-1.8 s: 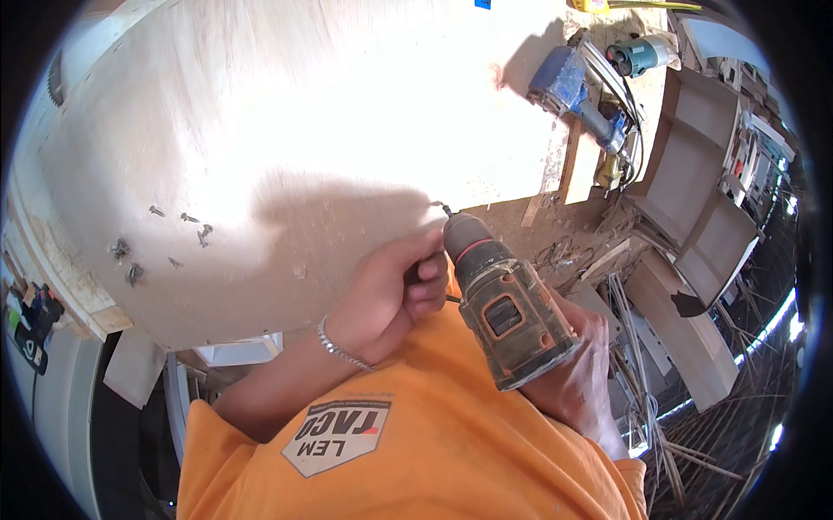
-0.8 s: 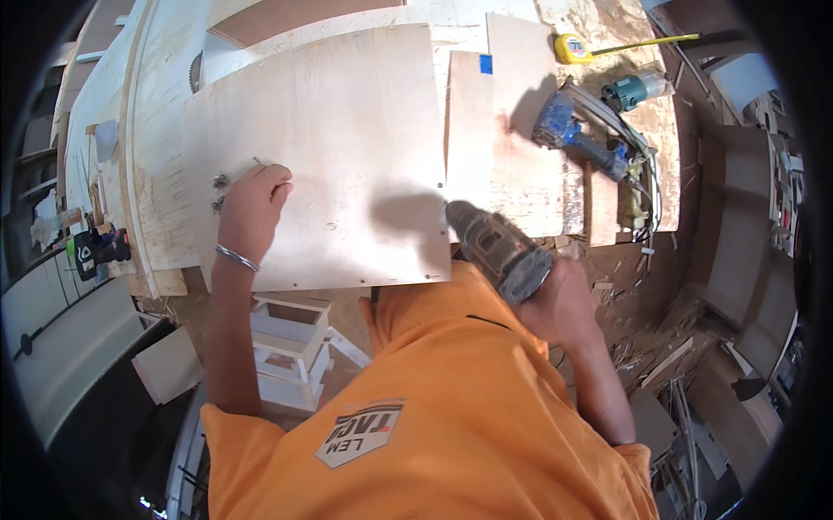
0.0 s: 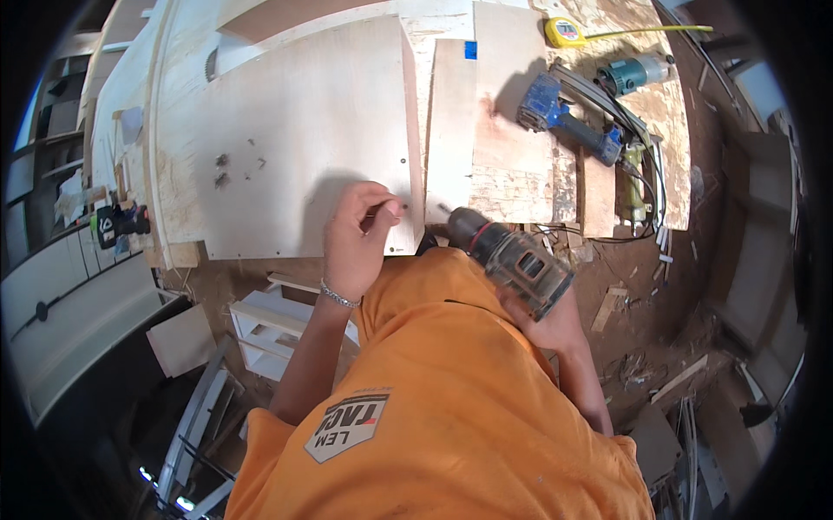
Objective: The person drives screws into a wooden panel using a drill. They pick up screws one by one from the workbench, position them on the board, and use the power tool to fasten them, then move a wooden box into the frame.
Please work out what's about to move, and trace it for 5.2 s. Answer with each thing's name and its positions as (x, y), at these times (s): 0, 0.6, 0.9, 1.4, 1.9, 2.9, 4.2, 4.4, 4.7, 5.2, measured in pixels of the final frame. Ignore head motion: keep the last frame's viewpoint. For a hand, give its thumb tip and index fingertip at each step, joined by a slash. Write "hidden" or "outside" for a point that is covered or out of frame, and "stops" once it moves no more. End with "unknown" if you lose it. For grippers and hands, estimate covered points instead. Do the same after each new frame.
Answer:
orange and black cordless drill: (518, 263) (595, 269) (582, 271) (553, 277) (532, 242) (473, 159) (454, 138) (463, 136) (476, 156) (536, 238)
small dark screw: (394, 203) (430, 195) (449, 191) (485, 184) (437, 144) (424, 125) (388, 107) (396, 108) stops
left hand: (397, 204)/(395, 200) (480, 177)/(477, 176) (491, 185)/(490, 183) (483, 177)/(497, 176) (407, 130)/(430, 135) (409, 124)/(434, 126) (377, 156)/(399, 168) (288, 155)/(291, 146) (259, 179)/(255, 164) (257, 166)/(251, 158)
right hand: (506, 292)/(510, 259) (566, 281)/(570, 266) (557, 289)/(564, 271) (516, 304)/(528, 276) (484, 274)/(485, 250) (448, 192)/(463, 171) (433, 171)/(449, 142) (454, 170)/(466, 145) (473, 195)/(471, 164) (522, 278)/(525, 240)

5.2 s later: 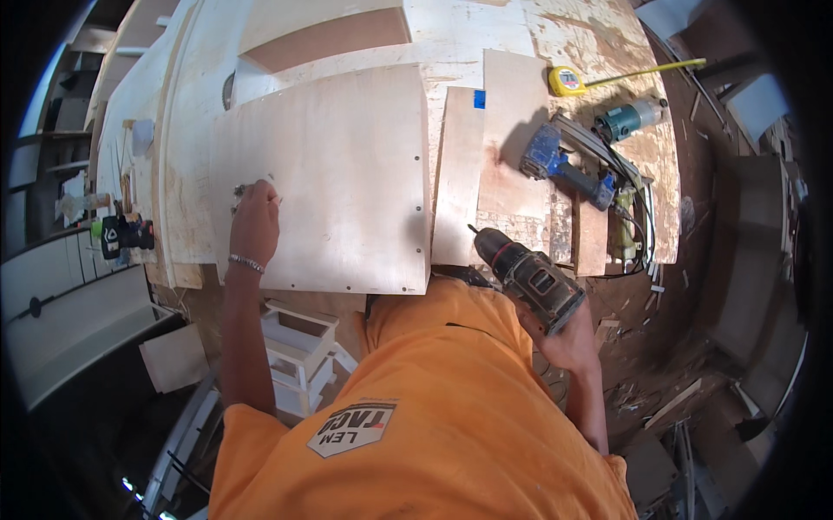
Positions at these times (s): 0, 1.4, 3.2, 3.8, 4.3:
orange and black cordless drill: (536, 281) (500, 116) (591, 335) (536, 304) (430, 348)
small dark screw: (277, 198) (427, 109) (417, 104) stops
small dark screw: hidden hidden hidden (289, 170) (344, 257)
left hand: (277, 197)/(272, 188) (434, 114)/(452, 107) (457, 252)/(456, 204) (285, 198)/(280, 182) (308, 271)/(318, 265)
right hand: (522, 316)/(526, 283) (484, 155)/(498, 135) (558, 351)/(565, 333) (513, 334)/(516, 313) (398, 368)/(402, 349)

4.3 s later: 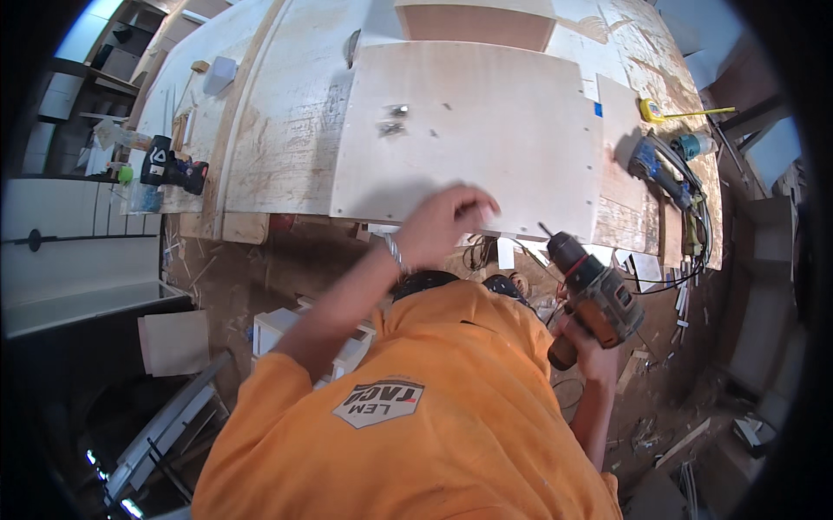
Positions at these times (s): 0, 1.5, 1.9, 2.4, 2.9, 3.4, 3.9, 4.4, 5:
orange and black cordless drill: (599, 295) (359, 205) (353, 196) (365, 193) (351, 179) (353, 178) (375, 236) (439, 278) (439, 246)
small dark screw: (492, 213) (357, 178) (325, 159) (332, 165) (336, 167) (344, 174) (343, 167) stops
left hand: (480, 206)/(484, 206) (352, 179)/(374, 182) (335, 184)/(349, 192) (290, 151)/(299, 145) (301, 175)/(302, 166) (307, 157)/(306, 152) (427, 138)/(437, 129) (442, 142)/(442, 137) (410, 122)/(421, 140)
right hand: (561, 323)/(564, 303) (330, 233)/(356, 218) (327, 218)/(349, 214) (336, 222)/(369, 200) (340, 243)/(367, 207) (352, 255)/(386, 210) (350, 255)/(379, 241) (398, 274)/(417, 267) (401, 245)/(413, 235)

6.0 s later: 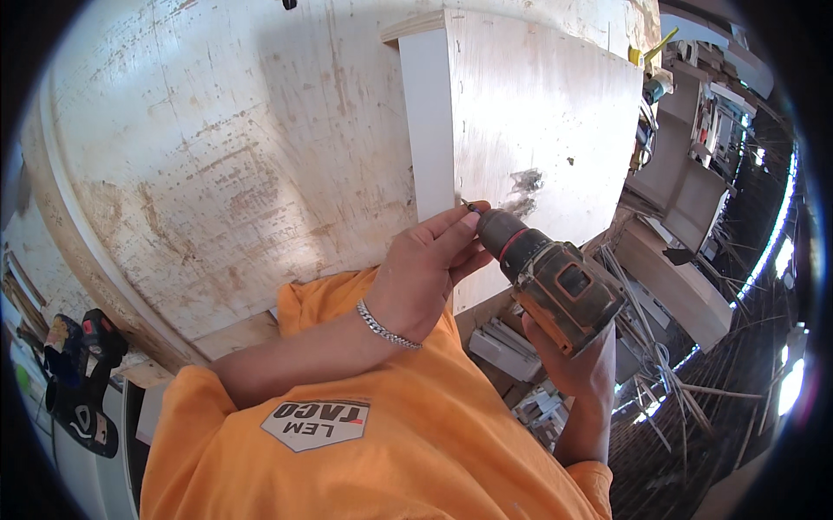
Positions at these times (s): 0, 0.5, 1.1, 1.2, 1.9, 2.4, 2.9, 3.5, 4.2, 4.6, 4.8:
orange and black cordless drill: (560, 286) (541, 297) (503, 253) (481, 236) (507, 333) (497, 336) (572, 240) (620, 163) (571, 129) (557, 132) (613, 144)
small dark screw: (570, 161) (570, 161) (570, 161) (570, 161) (575, 151) (494, 271) (488, 117) (473, 74) (457, 70) (470, 66) (470, 66)
left hand: (470, 216)/(488, 211) (459, 241)/(460, 234) (596, 360)/(591, 352) (597, 312)/(601, 302) (575, 170)/(578, 158) (509, 272)/(506, 272) (490, 123)/(514, 121) (478, 79)/(512, 77) (467, 172)/(438, 164) (453, 147)/(436, 131) (519, 174)/(518, 141)
right hand: (528, 318)/(536, 287) (510, 326)/(529, 272) (498, 313)/(510, 267) (484, 312)/(499, 267) (477, 353)/(499, 329) (476, 349)/(489, 333) (530, 268)/(538, 247) (589, 210)/(597, 175) (566, 168)/(568, 140) (569, 189)/(574, 167) (609, 192)/(623, 167)

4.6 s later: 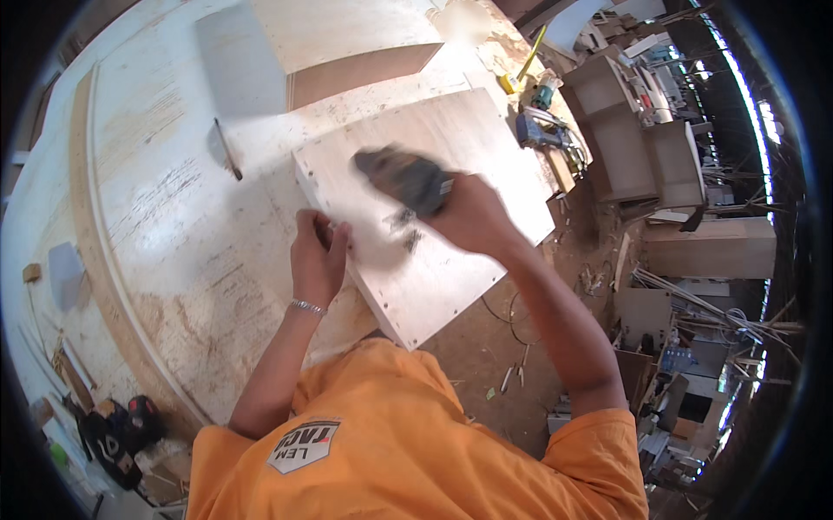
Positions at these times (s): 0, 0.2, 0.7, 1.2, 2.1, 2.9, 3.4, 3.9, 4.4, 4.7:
orange and black cordless drill: (409, 179) (484, 161) (479, 204) (499, 210) (499, 210) (499, 210) (478, 204) (543, 271) (490, 242) (407, 156)
small dark screw: hidden hidden hidden hidden hidden (443, 261) (434, 253) (474, 222) (384, 178) (336, 149)
bunch of small screws: (405, 217) (405, 217) (432, 228) (475, 251) (418, 213) (432, 213) stops
left hand: (349, 227)/(334, 221) (399, 223)/(385, 201) (435, 235)/(423, 222) (472, 257)/(461, 246) (417, 193)/(416, 205) (385, 363)/(366, 335) (433, 271)/(432, 261) (466, 229)/(469, 220) (373, 171)/(392, 177) (333, 147)/(361, 144)
right hand: (421, 207)/(432, 193) (497, 196)/(499, 170) (489, 231)/(486, 202) (480, 248)/(471, 249) (448, 241)/(455, 241) (511, 298)/(502, 287) (493, 221)/(493, 192) (507, 300)/(511, 280) (463, 285)/(462, 264) (414, 204)/(416, 176)

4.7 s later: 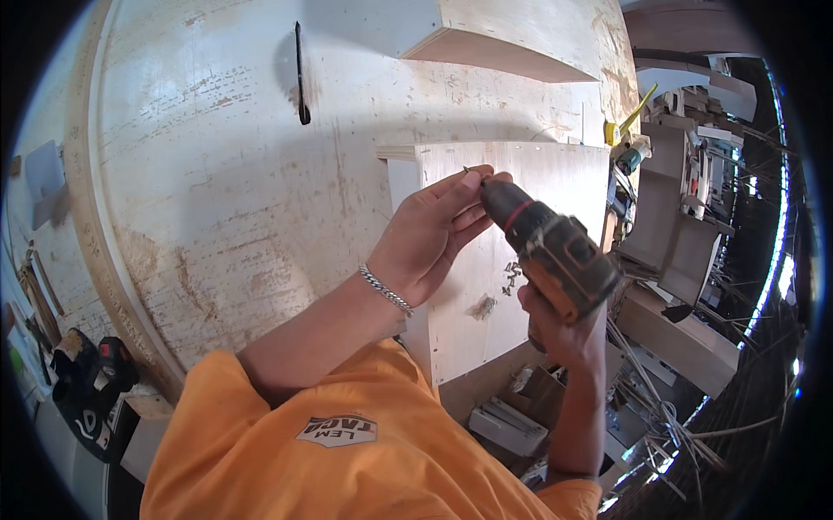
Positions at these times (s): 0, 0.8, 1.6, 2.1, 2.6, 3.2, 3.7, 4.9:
orange and black cordless drill: (557, 253) (546, 170) (567, 189) (603, 329) (544, 397) (571, 370) (608, 254) (590, 165)
small dark screw: (469, 172) (434, 148) stops
small dark screw: hidden hidden hidden (536, 257) (523, 262) (567, 313) (544, 176) (506, 147)
left hand: (472, 174)/(495, 176) (476, 209)/(473, 179) (576, 147)/(592, 130) (506, 263)/(520, 247) (524, 259)/(521, 251) (576, 311)/(569, 297) (544, 175)/(553, 173) (554, 239)/(569, 257)
right hand: (525, 287)/(537, 252) (545, 236)/(551, 188) (534, 202)/(539, 187) (560, 339)/(566, 319) (509, 403)/(520, 385) (524, 377)/(537, 348) (568, 283)/(569, 256) (585, 209)/(584, 206)

